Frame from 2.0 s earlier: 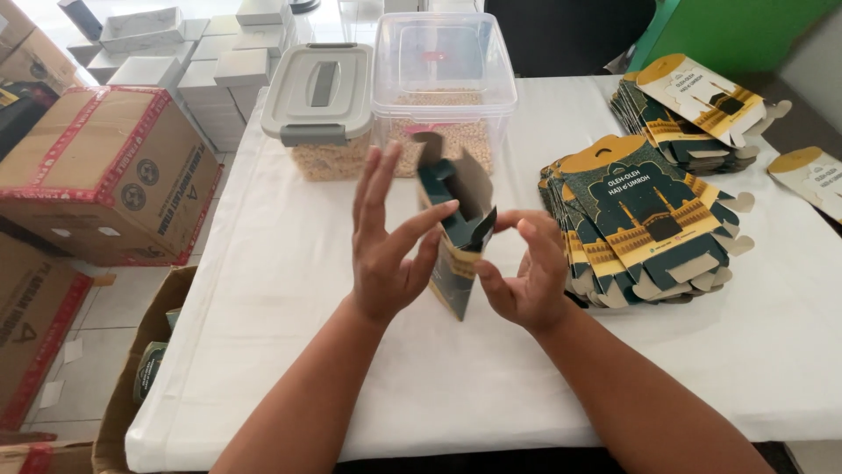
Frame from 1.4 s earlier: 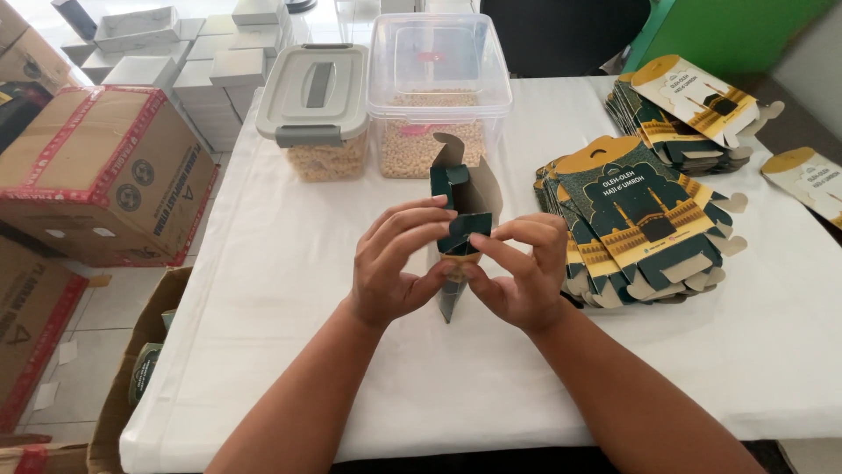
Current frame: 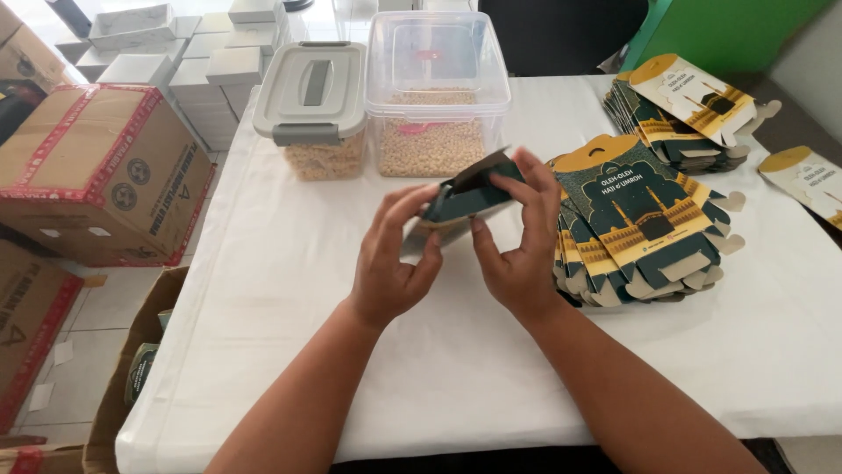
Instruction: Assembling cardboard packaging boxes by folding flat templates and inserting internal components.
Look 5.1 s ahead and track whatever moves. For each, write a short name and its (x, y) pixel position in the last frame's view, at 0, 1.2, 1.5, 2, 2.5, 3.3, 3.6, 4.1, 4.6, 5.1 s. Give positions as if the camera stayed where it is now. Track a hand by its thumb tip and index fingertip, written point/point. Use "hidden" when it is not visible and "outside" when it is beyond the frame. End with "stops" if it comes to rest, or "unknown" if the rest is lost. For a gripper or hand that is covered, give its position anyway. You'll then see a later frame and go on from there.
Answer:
green and gold printed packaging box: (460, 204) (445, 208) (443, 206) (441, 195) (457, 205) (463, 211) (464, 211) (438, 211) (439, 212) (430, 207)
left hand: (437, 235)/(429, 183) (453, 262)/(450, 254) (451, 258)/(449, 254) (453, 233)/(415, 201) (437, 224)/(424, 195) (458, 241)/(455, 211) (460, 239)/(454, 213) (439, 229)/(448, 218) (444, 234)/(455, 220) (443, 222)/(436, 216)
right hand: (475, 214)/(494, 180) (464, 260)/(462, 248) (458, 258)/(464, 249) (437, 289)/(443, 220) (514, 223)/(499, 194) (460, 223)/(471, 231) (462, 224)/(472, 234) (465, 229)/(450, 202) (455, 224)/(456, 214) (444, 243)/(450, 198)

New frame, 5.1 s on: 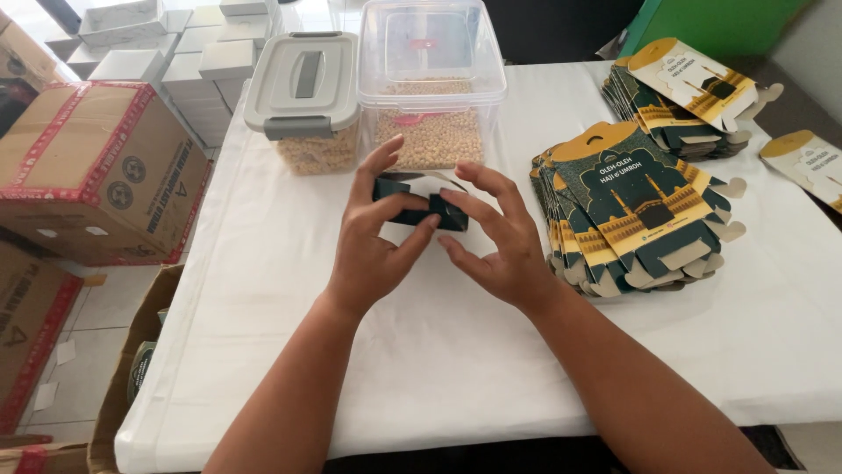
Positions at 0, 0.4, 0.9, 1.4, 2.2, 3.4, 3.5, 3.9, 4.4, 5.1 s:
green and gold printed packaging box: (424, 200) (438, 180) (430, 182) (436, 196) (457, 211) (455, 207) (455, 207) (455, 207) (451, 191) (450, 220)
left hand: (437, 215)/(430, 209) (416, 196)/(405, 174) (403, 188)/(354, 144) (468, 261)/(421, 168) (472, 263)/(454, 217) (480, 268)/(444, 197) (480, 268)/(444, 197) (481, 269)/(444, 198) (483, 266)/(445, 180) (452, 273)/(422, 219)
right hand: (438, 236)/(443, 190) (473, 199)/(478, 168) (460, 215)/(498, 159) (462, 286)/(457, 223) (459, 226)/(488, 167) (464, 217)/(481, 165) (465, 216)/(482, 165) (465, 216)/(480, 167) (445, 243)/(489, 161) (461, 265)/(486, 178)

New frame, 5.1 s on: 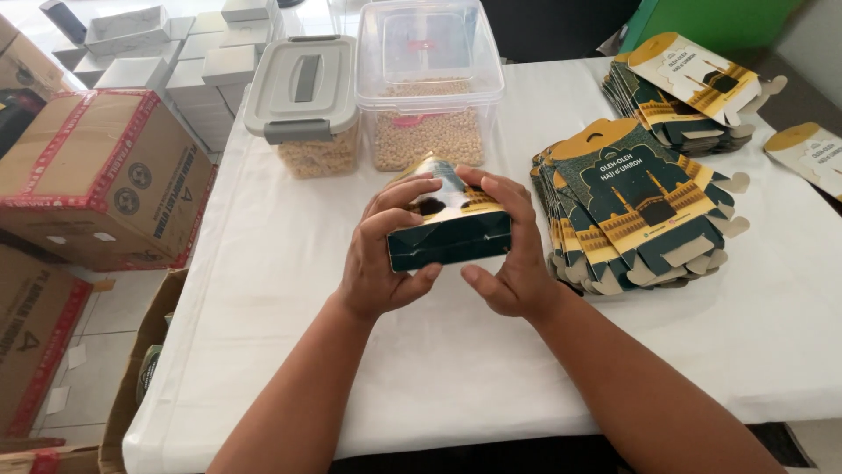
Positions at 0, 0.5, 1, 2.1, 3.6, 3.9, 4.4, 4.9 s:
green and gold printed packaging box: (447, 221) (440, 222) (440, 181) (426, 206) (418, 220) (419, 218) (422, 222) (430, 224)
left hand: (451, 274)/(420, 221) (453, 276)/(420, 219) (415, 200)/(375, 153) (450, 237)/(388, 145) (373, 206)/(400, 167) (375, 202)/(402, 168) (382, 201)/(386, 191) (434, 211)/(417, 218)
right hand: (459, 266)/(483, 179) (441, 264)/(471, 211) (462, 205)/(526, 142) (462, 221)/(511, 154) (450, 218)/(454, 185) (451, 217)/(455, 187) (447, 216)/(467, 179) (411, 245)/(422, 191)

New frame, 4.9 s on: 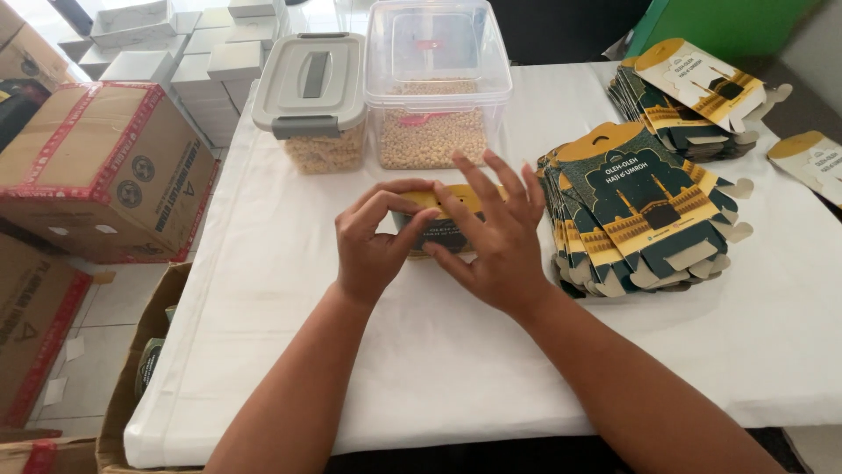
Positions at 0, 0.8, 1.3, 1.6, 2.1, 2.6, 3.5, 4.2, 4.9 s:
green and gold printed packaging box: (438, 221) (443, 216) (445, 194) (444, 192) (397, 204) (90, 255) hidden hidden hidden
green and gold printed packaging box: (642, 194) (642, 194) (642, 194) (642, 194) (642, 194) (642, 194) (642, 194) (636, 197) (645, 113)
left hand: (442, 208)/(425, 215) (425, 193)/(413, 198) (419, 206)/(398, 133) (421, 208)/(397, 135) (399, 249)/(365, 185) (78, 284)/(34, 275) (390, 198)/(384, 169) (438, 252)/(441, 221) (439, 240)/(440, 211)
right hand: (418, 242)/(431, 188) (481, 202)/(481, 179) (479, 195)/(491, 160) (479, 198)/(480, 170) (426, 270)/(433, 228) (434, 277)/(421, 251) (437, 263)/(427, 238) (592, 222)/(634, 191) (672, 92)/(682, 99)

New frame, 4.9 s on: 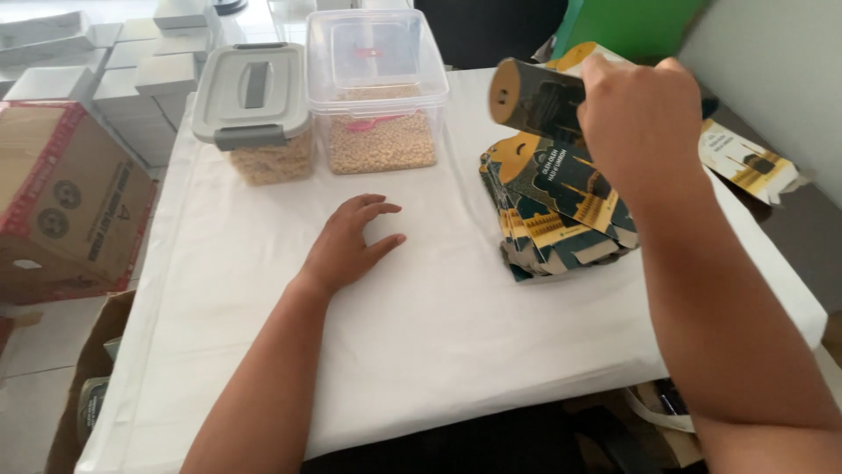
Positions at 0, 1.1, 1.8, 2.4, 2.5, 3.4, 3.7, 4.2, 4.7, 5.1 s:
green and gold printed packaging box: (572, 108) (368, 182) (387, 198) (387, 204) (387, 205) (387, 197) (395, 195) (397, 192) (389, 200) (397, 186)
left hand: (399, 239)/(397, 211) (418, 239)/(331, 149) (415, 254)/(328, 174) (371, 230)/(376, 208) (373, 229)/(377, 214) (372, 213)/(386, 183) (396, 240)/(398, 211) (400, 232)/(397, 226) (351, 239)/(308, 147) (379, 201)/(348, 166)
right hand: (592, 88)/(601, 94) (407, 212)/(384, 183) (427, 206)/(417, 170) (420, 208)/(401, 171) (412, 220)/(392, 195) (419, 231)/(421, 192) (412, 240)/(416, 199) (402, 236)/(392, 223) (400, 244)/(425, 212) (430, 193)/(440, 178)

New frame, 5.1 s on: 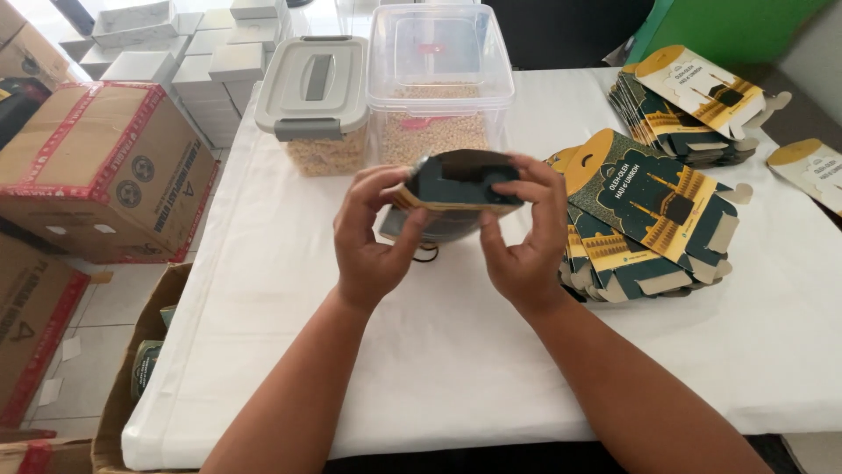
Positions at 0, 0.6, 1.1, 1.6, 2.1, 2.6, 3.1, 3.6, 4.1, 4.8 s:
green and gold printed packaging box: (450, 195) (450, 211) (447, 205) (442, 199) (435, 185) (460, 209) (459, 206) (461, 205) (436, 207) (432, 202)
left hand: (429, 209)/(401, 170) (445, 277)/(451, 244) (443, 248)/(446, 242) (444, 246)/(433, 246) (435, 209)/(414, 177) (449, 228)/(444, 199) (459, 241)/(456, 204) (457, 237)/(455, 206) (428, 217)/(442, 197) (451, 224)/(443, 215)
right hand: (485, 206)/(497, 191) (464, 266)/(457, 248) (452, 255)/(478, 243) (444, 249)/(449, 242) (452, 288)/(445, 210) (458, 224)/(471, 212) (453, 220)/(468, 223) (460, 220)/(470, 230) (458, 219)/(449, 186) (455, 221)/(445, 187)

